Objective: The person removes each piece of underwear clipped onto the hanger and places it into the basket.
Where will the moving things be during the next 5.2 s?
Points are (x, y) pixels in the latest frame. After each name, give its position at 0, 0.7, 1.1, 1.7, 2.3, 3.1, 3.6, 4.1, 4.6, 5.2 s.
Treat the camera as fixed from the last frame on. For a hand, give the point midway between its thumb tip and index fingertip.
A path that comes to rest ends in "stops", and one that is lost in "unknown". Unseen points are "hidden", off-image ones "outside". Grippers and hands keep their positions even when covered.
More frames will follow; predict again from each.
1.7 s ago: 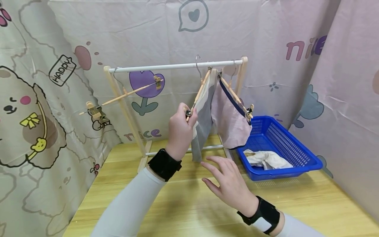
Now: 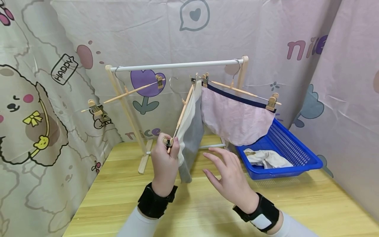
wooden clip hanger: (184, 108) (181, 112) (183, 115) (184, 118) (189, 118) (195, 123) (195, 124) (195, 124) (193, 125) (195, 129)
grey underwear with cream waistband: (191, 135) (187, 140) (188, 145) (186, 148) (188, 150) (193, 154) (193, 155) (194, 155) (193, 157) (193, 162)
left hand: (176, 141) (167, 147) (166, 150) (164, 151) (164, 149) (163, 148) (161, 147) (158, 139) (151, 136) (152, 136)
right hand: (207, 164) (211, 156) (216, 143) (221, 120) (222, 107) (224, 98) (226, 108) (228, 110) (230, 115) (236, 122)

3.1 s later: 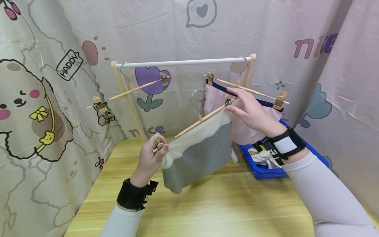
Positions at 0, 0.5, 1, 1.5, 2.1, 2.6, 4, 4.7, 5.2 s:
wooden clip hanger: (201, 121) (201, 123) (200, 122) (198, 123) (201, 128) (203, 134) (201, 139) (199, 141) (198, 144)
grey underwear with cream waistband: (198, 152) (199, 154) (199, 154) (198, 156) (199, 161) (199, 166) (198, 171) (202, 173) (204, 174)
left hand: (169, 146) (166, 145) (163, 137) (156, 134) (157, 134) (161, 138) (162, 142) (163, 147) (162, 143)
right hand: (230, 97) (232, 107) (234, 109) (236, 114) (242, 121) (243, 129) (238, 135) (237, 138) (235, 140)

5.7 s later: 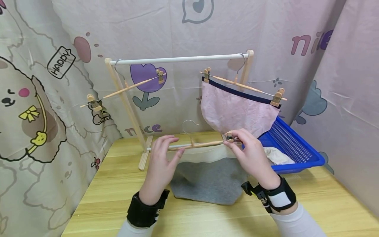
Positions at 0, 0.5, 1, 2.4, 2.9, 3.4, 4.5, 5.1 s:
wooden clip hanger: (193, 145) (192, 149) (192, 152) (194, 157) (194, 157) (194, 157) (195, 157) (197, 159)
grey underwear with cream waistband: (204, 176) (209, 178) (211, 181) (215, 182) (215, 182) (214, 187) (207, 189) (207, 189)
left hand: (183, 146) (195, 151) (196, 154) (199, 159) stops
right hand: (230, 141) (228, 143) (225, 145) (224, 148) (223, 149) (224, 149) (221, 147) (198, 169)

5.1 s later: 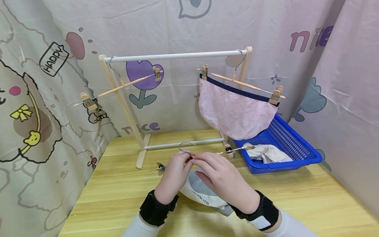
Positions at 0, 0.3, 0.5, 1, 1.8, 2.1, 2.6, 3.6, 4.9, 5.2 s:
wooden clip hanger: (194, 159) (195, 158) (196, 159) (198, 158) (210, 157) (213, 156) (215, 155) stops
grey underwear with cream waistband: (202, 192) (202, 192) (202, 192) (202, 192) (202, 189) (201, 188) (198, 186) (195, 184) stops
left hand: (198, 161) (200, 162) (201, 163) (197, 159) (176, 153) (177, 152) (181, 148) (187, 146) (189, 141) (190, 141)
right hand: (196, 169) (200, 164) (201, 162) (205, 162) (216, 160) (219, 159) (221, 158) stops

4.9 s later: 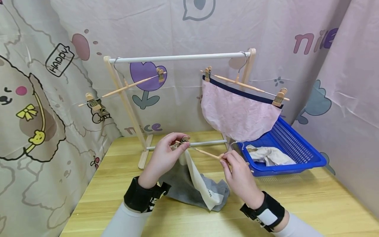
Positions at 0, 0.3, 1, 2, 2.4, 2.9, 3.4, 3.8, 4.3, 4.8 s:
wooden clip hanger: (220, 159) (220, 158) (220, 158) (219, 158) (219, 157) (218, 157) (216, 152) (212, 147) (203, 138) (200, 136)
grey underwear with cream waistband: (196, 184) (196, 185) (192, 194) (192, 194) (192, 194) (192, 194) (192, 194) (192, 194) (192, 194) (184, 195)
left hand: (192, 142) (193, 142) (194, 144) (188, 149) (186, 152) (185, 153) (181, 150) (175, 147) (164, 142) (162, 141)
right hand: (224, 162) (224, 162) (224, 161) (223, 162) (224, 160) (224, 159) (221, 154) (218, 147) (196, 179) (193, 205)

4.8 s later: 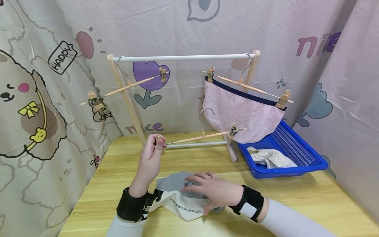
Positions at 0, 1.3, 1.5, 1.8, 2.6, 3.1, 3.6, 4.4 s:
wooden clip hanger: (203, 137) (202, 137) (202, 137) (202, 137) (201, 135) (200, 134) (197, 130) (195, 128)
grey underwear with cream waistband: (186, 196) (185, 196) (185, 196) (186, 196) (187, 192) (191, 190) (195, 188) (206, 168)
left hand: (164, 141) (164, 141) (165, 141) (164, 140) (162, 140) (161, 139) (157, 138) (155, 138)
right hand: (194, 206) (191, 209) (193, 209) (194, 209) (195, 201) (197, 194) (198, 189) (211, 166)

